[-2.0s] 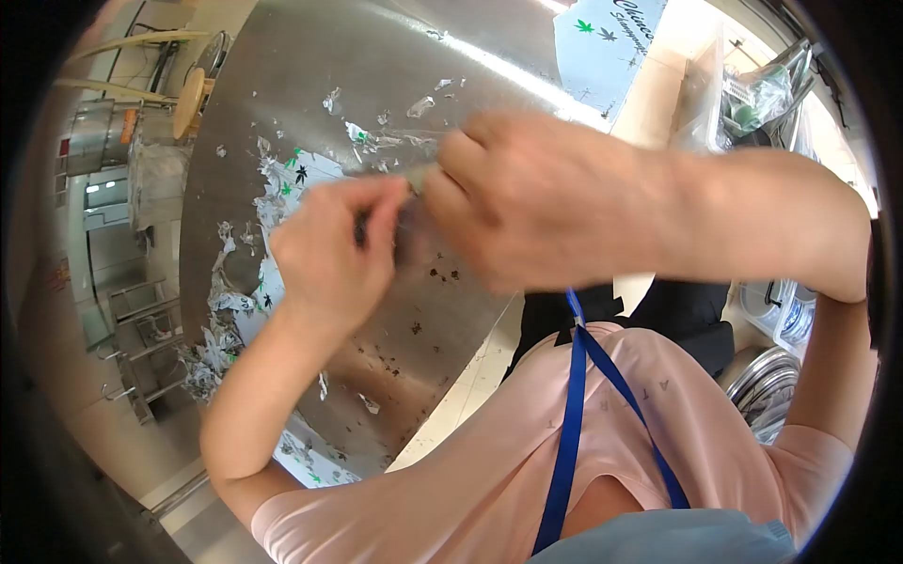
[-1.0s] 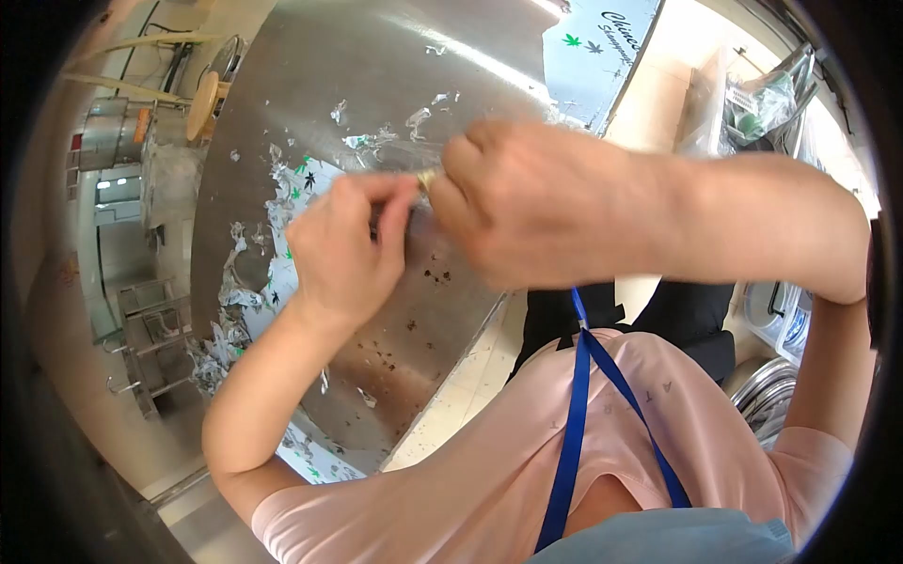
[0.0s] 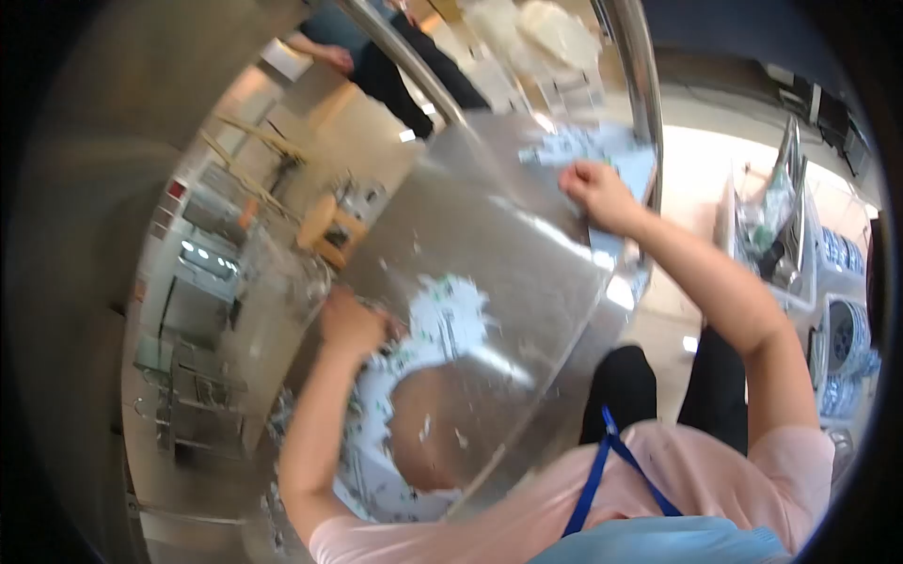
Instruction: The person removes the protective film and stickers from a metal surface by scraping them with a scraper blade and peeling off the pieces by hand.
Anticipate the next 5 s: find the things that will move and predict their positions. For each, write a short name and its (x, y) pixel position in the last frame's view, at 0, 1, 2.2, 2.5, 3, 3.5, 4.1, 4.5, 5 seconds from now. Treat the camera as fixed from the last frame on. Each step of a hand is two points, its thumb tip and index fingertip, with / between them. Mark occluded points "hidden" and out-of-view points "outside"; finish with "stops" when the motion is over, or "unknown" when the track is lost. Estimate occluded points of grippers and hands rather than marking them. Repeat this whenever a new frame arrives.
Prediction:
metal scraper blade: (559, 176) (567, 182) (590, 110) (583, 113) (580, 116) (604, 200) (604, 267) (609, 266) (613, 247)
left hand: (389, 305)/(366, 286) (514, 295)/(497, 252) (535, 198)/(509, 191) (565, 165)/(543, 158) (560, 170)/(551, 170) (594, 224)/(601, 200) (587, 280)/(593, 263) (590, 281)/(599, 264) (596, 266)/(603, 249)
right hand: (562, 183)/(564, 190) (565, 176)/(568, 185) (597, 105)/(595, 109) (594, 116)/(590, 115) (593, 122)/(593, 121) (624, 217)/(618, 205) (628, 274)/(631, 302) (622, 278)/(639, 299) (627, 252)/(645, 272)

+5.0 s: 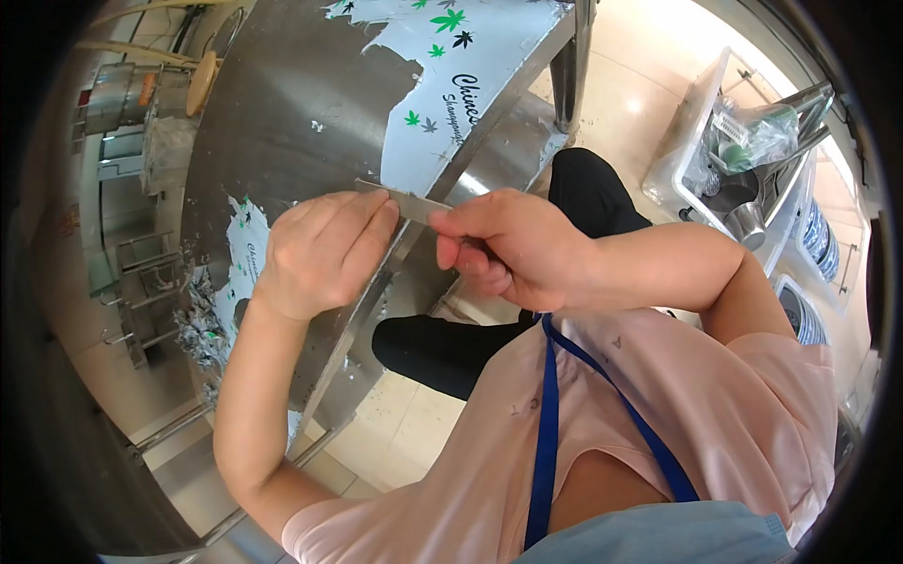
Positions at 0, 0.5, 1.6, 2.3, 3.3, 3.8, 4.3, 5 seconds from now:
metal scraper blade: (406, 203) (390, 221) (413, 168) (396, 214) (411, 208) (436, 164) (483, 58) (395, 184)
left hand: (377, 229)/(386, 207) (362, 246)/(371, 221) (379, 198)/(393, 170) (369, 243)/(351, 215) (402, 196)/(335, 182) (425, 145)/(359, 126) (467, 38)/(394, 16) (376, 171)/(317, 168)
right hand: (431, 213)/(447, 263) (418, 227)/(434, 271) (434, 177)/(459, 223) (438, 229)/(464, 262) (437, 197)/(439, 241) (465, 159)/(465, 205) (517, 78)/(509, 123) (425, 195)/(434, 240)

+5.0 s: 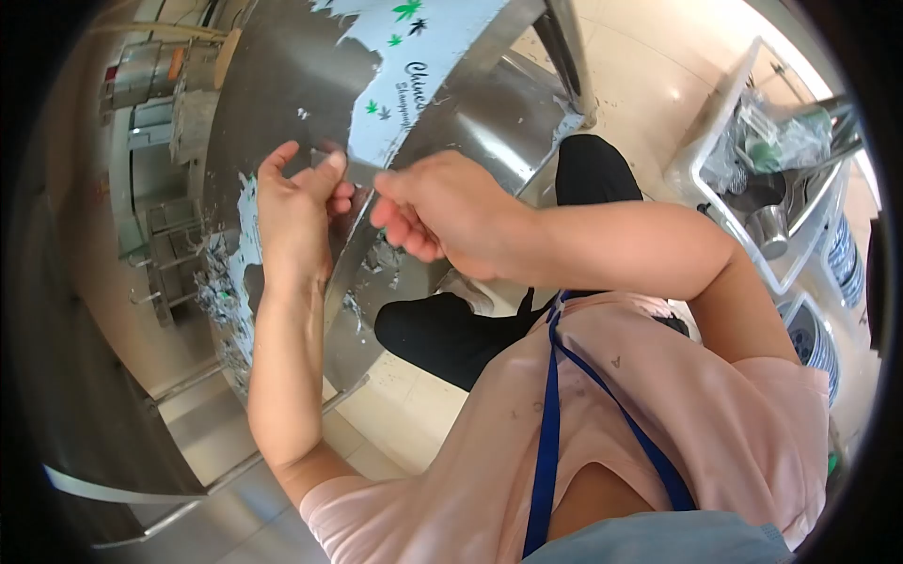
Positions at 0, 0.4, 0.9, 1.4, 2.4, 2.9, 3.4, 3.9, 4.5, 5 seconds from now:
metal scraper blade: (356, 169) (340, 183) (328, 186) (343, 219) (363, 218) (360, 208) (364, 189) (362, 189) (366, 193) (367, 185)
left hand: (339, 157)/(298, 153) (324, 170)/(295, 158) (304, 180)/(293, 146) (305, 219)/(309, 200) (341, 206)/(316, 167) (343, 196)/(320, 167) (350, 176)/(325, 158) stops
right hand: (375, 180)/(381, 222) (359, 187)/(359, 225) (356, 187)/(365, 233) (500, 212)/(510, 199) (643, 55)/(642, 69) (390, 208)/(387, 235) (390, 200)/(378, 224) (391, 198)/(377, 226) (396, 195)/(391, 217) (401, 181)/(395, 207)

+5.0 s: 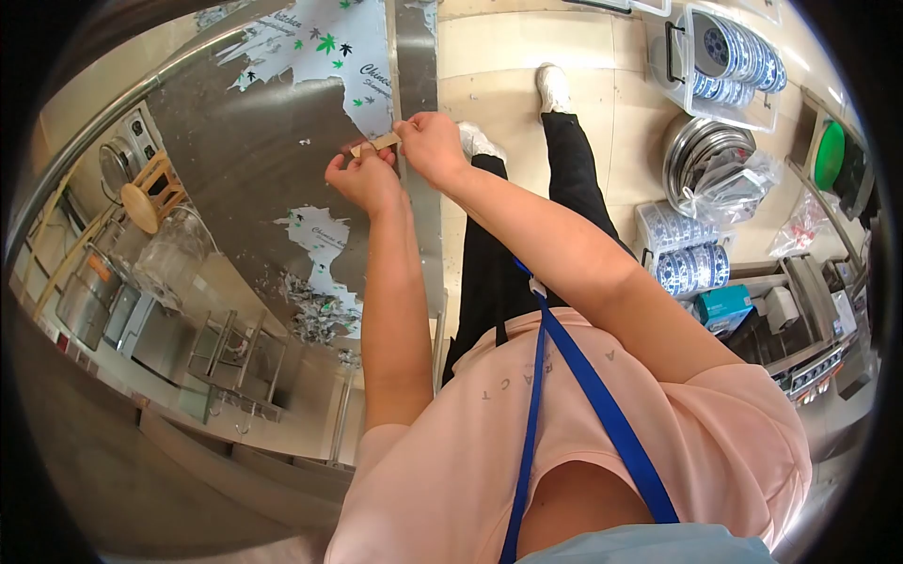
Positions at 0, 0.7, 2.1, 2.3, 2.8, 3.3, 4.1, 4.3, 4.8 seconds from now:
metal scraper blade: (380, 142) (377, 150) (376, 145) (375, 144) (371, 141) (370, 137) (381, 138) (371, 106) (368, 71)
left hand: (366, 143)/(343, 152) (360, 151)/(360, 153) (362, 144)/(369, 149) (359, 142)/(367, 148) (356, 140)/(363, 144) (355, 138)/(364, 141) (370, 138)/(379, 139) (358, 112)/(369, 113) (314, 101)/(340, 95)
right hand: (397, 125)/(403, 140) (399, 143)/(402, 165) (398, 137)/(395, 160) (396, 135)/(394, 157) (393, 132)/(393, 153) (387, 125)/(395, 148) (402, 127)/(403, 142) (396, 96)/(398, 112) (373, 59)/(385, 75)

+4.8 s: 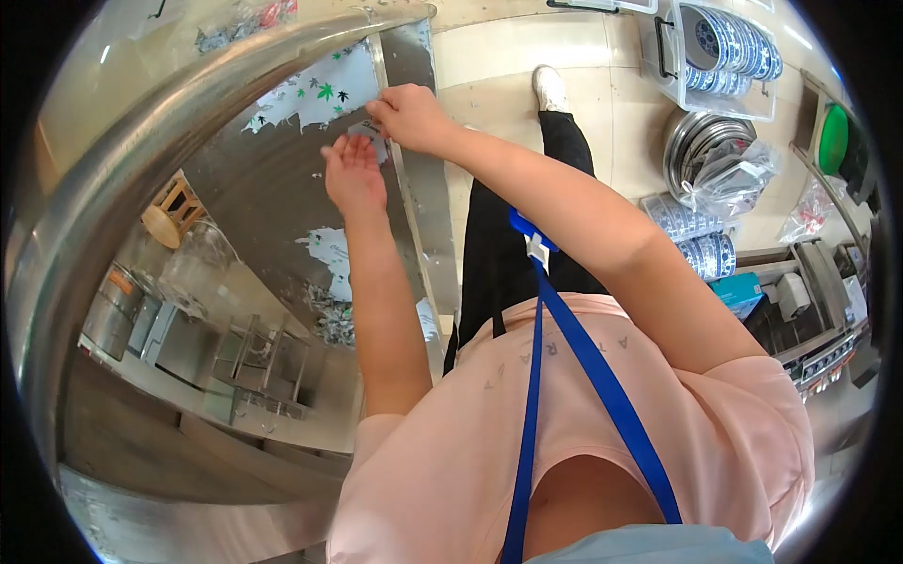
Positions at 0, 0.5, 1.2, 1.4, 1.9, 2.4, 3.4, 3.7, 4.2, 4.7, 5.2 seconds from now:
metal scraper blade: (364, 116) (385, 183) (384, 171) (384, 173) (380, 168) (378, 165) (374, 162) (381, 170) (373, 163) (370, 161) (366, 159)
left hand: (321, 143)/(343, 133) (353, 180)/(349, 170) (364, 179)/(377, 183) (370, 170)/(383, 175) (366, 165)/(379, 169) (363, 166)/(377, 167) (362, 165)/(373, 166) (365, 171)/(378, 169) (359, 162)/(371, 165) stops
right hand: (367, 107)/(380, 117) (396, 167)/(409, 165) (405, 167)/(406, 187) (405, 168)/(404, 187) (400, 160)/(397, 177) (395, 157)/(398, 172) (384, 147)/(395, 159) (399, 161)/(401, 176) (393, 152)/(393, 168) (388, 150)/(392, 167) (385, 146)/(389, 163)

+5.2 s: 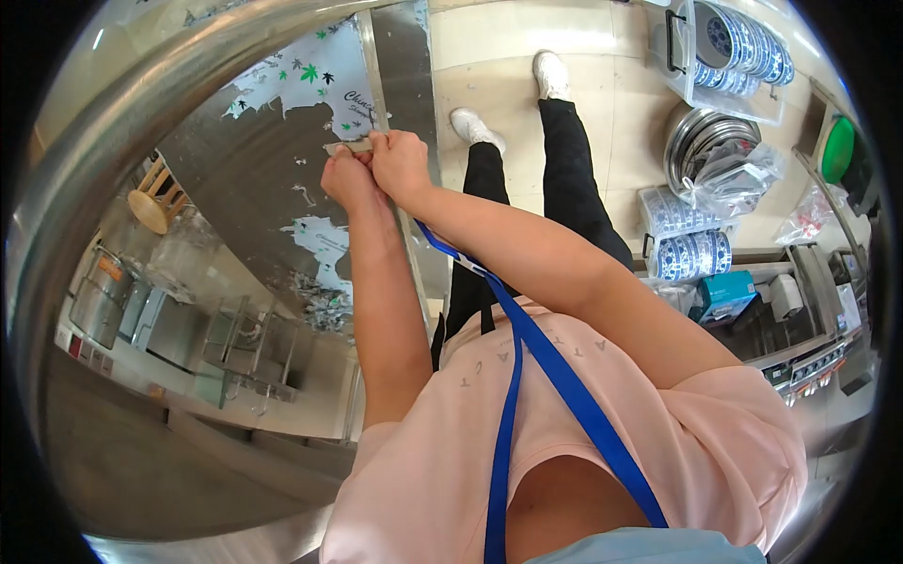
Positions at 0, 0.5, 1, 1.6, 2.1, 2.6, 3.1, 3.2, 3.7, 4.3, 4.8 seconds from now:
metal scraper blade: (353, 145) (362, 148) (364, 142) (343, 99) (371, 125) (369, 161) (378, 147) (379, 143) (378, 137) (374, 133) (369, 130)
torn scrap of protective film: hidden hidden hidden hidden (364, 142) (282, 233) (292, 204) stops
left hand: (339, 145)/(353, 147) (349, 149)/(359, 152) (349, 147)/(361, 143) (323, 109)/(339, 108) (352, 152)/(350, 144) (283, 232)/(281, 234) (364, 149)/(378, 154) (365, 144)/(379, 147) (365, 138)/(379, 142) (360, 136)/(375, 137) (357, 134)/(369, 134)
right hand: (373, 132)/(377, 150) (385, 141)/(383, 160) (382, 132)/(382, 145) (363, 86)/(374, 101) (379, 141)/(394, 139) (390, 147)/(395, 168) (400, 137)/(397, 160) (402, 136)/(398, 158) (400, 129)/(395, 145) (392, 121)/(388, 137) (386, 116)/(385, 132)

